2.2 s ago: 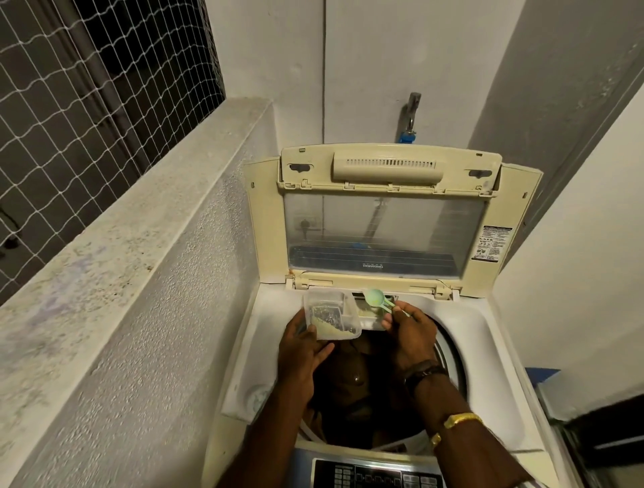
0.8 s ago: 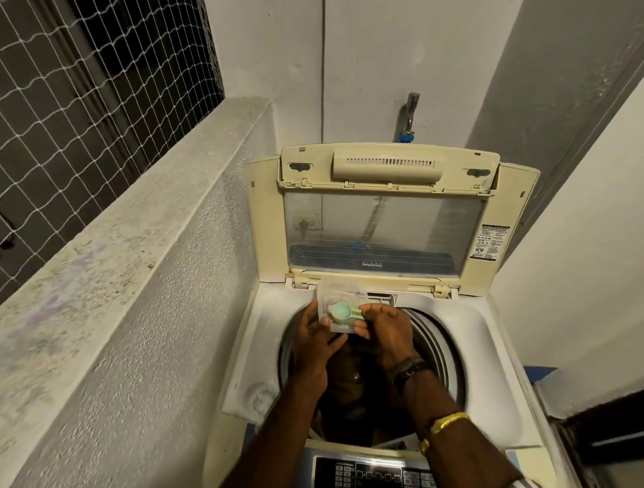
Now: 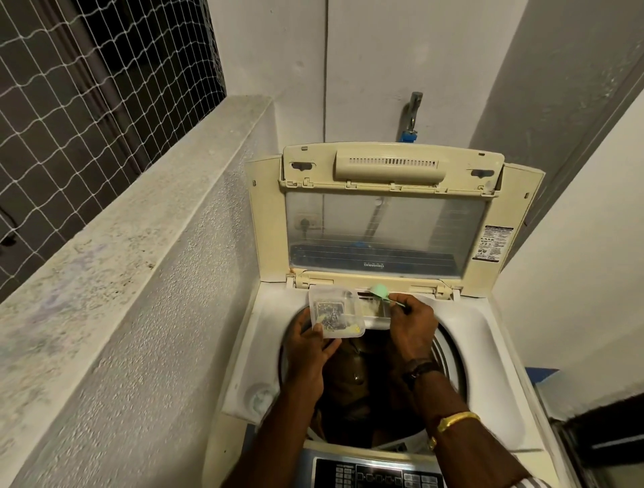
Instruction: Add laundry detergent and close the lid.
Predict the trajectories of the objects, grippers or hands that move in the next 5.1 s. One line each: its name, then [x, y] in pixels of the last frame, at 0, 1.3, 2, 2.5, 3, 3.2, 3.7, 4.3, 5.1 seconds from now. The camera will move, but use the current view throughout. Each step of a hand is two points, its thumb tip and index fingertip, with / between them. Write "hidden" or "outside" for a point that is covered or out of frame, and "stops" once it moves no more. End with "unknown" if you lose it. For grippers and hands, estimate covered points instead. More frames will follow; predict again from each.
clear plastic detergent container: [336, 312] [349, 309] [354, 306] [335, 308] [333, 308] [333, 308] [336, 308] [329, 299] [279, 288]
green plastic scoop: [383, 294] [365, 312] [355, 321] [379, 300] [380, 298] [377, 299] [360, 294] [346, 306] [300, 293]
left hand: [319, 327]/[317, 308] [333, 310]/[328, 295] [339, 309]/[332, 293] [316, 320]/[312, 305] [314, 319]/[309, 305] [315, 319]/[310, 306] [316, 317]/[311, 305] [305, 314]/[300, 303] [248, 321]/[242, 308]
right hand: [395, 305]/[391, 296] [378, 301]/[371, 300] [378, 323]/[369, 319] [396, 307]/[394, 302] [393, 307]/[388, 299] [390, 309]/[385, 301] [378, 299]/[376, 293] [366, 298]/[362, 296] [316, 292]/[316, 285]

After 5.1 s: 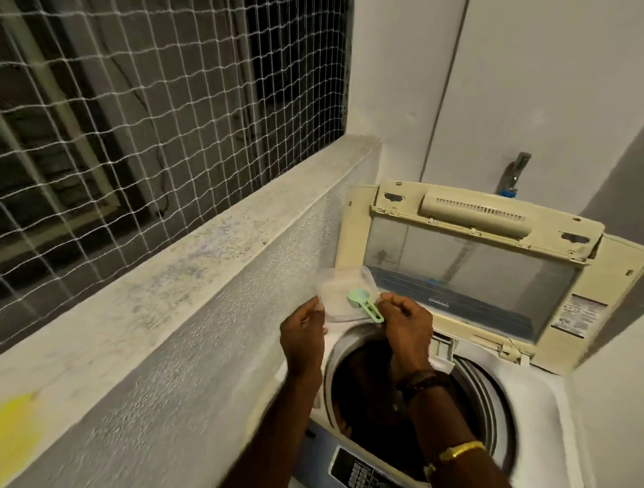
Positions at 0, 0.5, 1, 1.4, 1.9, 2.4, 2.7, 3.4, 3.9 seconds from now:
clear plastic detergent container: [347, 294] [293, 260] [207, 258] [179, 265] [185, 270] stops
green plastic scoop: [364, 303] [316, 265] [231, 258] [200, 262] stops
white detergent drawer: [439, 352] [439, 352] [439, 352] [439, 352] [439, 352] [439, 352] [439, 352] [439, 352] [425, 340]
left hand: [318, 306]/[316, 296] [263, 285]/[257, 273] [167, 288]/[160, 276] [148, 291]/[130, 282] [151, 274]/[139, 266] [279, 264]/[286, 262] [323, 270]/[327, 270] [389, 303]/[385, 309] [395, 333]/[395, 333]
right hand: [379, 303]/[380, 297] [334, 262]/[333, 257] [248, 246]/[244, 248] [209, 250]/[205, 258] [233, 249]/[233, 250] [298, 256]/[295, 253] [346, 268]/[342, 263] [418, 328]/[418, 325] [434, 363]/[436, 357]

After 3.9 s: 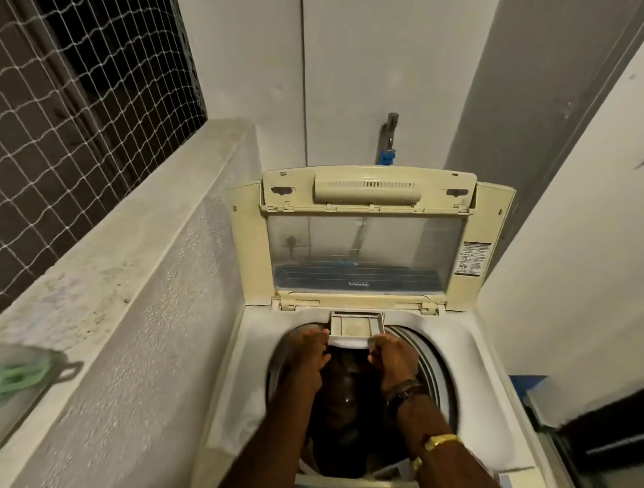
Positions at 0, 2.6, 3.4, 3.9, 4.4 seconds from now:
left hand: [325, 333]/[325, 331] [335, 313]/[337, 324] [343, 297]/[340, 292] [348, 204]/[343, 204] [337, 179]/[329, 164]
right hand: [370, 347]/[370, 340] [378, 318]/[377, 326] [382, 293]/[374, 295] [405, 201]/[399, 202] [398, 175]/[412, 161]

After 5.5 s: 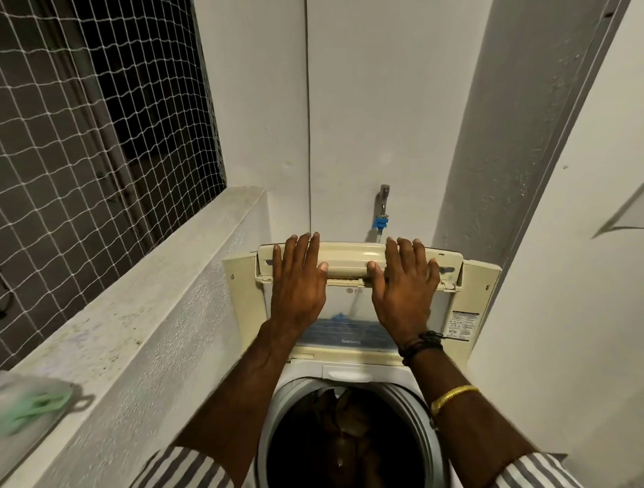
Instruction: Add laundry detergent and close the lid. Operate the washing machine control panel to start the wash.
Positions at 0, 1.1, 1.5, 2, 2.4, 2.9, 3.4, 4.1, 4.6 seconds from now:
washing machine lid with window: [352, 303] [349, 350] [357, 366] [357, 401] [355, 423] [352, 428] stops
left hand: [322, 263]/[315, 237] [317, 333]/[308, 322] [330, 381]/[325, 381] [330, 464]/[322, 459] outside outside outside outside outside
right hand: [377, 263]/[393, 244] [371, 326]/[376, 332] [368, 384]/[373, 384] [366, 470]/[375, 459] outside outside outside outside outside

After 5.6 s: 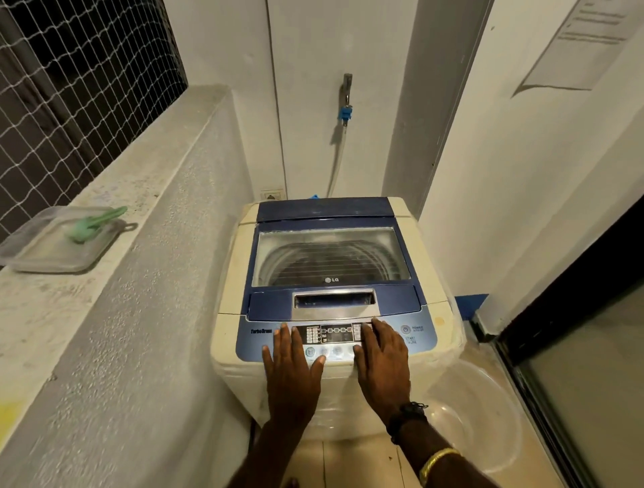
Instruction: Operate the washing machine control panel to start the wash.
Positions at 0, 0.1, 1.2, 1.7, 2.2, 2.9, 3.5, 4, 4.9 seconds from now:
left hand: [323, 355]/[297, 337] [322, 358]/[295, 340] [322, 359]/[292, 337] [312, 366]/[291, 334] [306, 366]/[292, 336] [323, 410]/[309, 356] [324, 419]/[309, 359] [329, 419]/[319, 361] [328, 413]/[323, 353]
right hand: [359, 345]/[365, 328] [366, 351]/[372, 332] [386, 351]/[408, 334] [381, 354]/[404, 339] [370, 350]/[396, 329] stops

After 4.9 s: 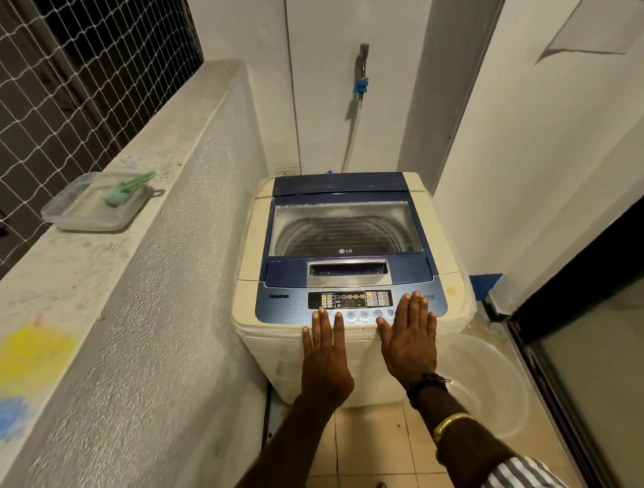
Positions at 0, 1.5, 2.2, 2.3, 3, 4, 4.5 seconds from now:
left hand: [341, 371]/[337, 317] [325, 361]/[315, 311] [338, 349]/[316, 309] [340, 342]/[316, 308] [331, 317]/[303, 285] stops
right hand: [380, 319]/[406, 299] [392, 328]/[412, 309] [390, 320]/[407, 312] [390, 317]/[408, 309] [385, 308]/[396, 281] stops

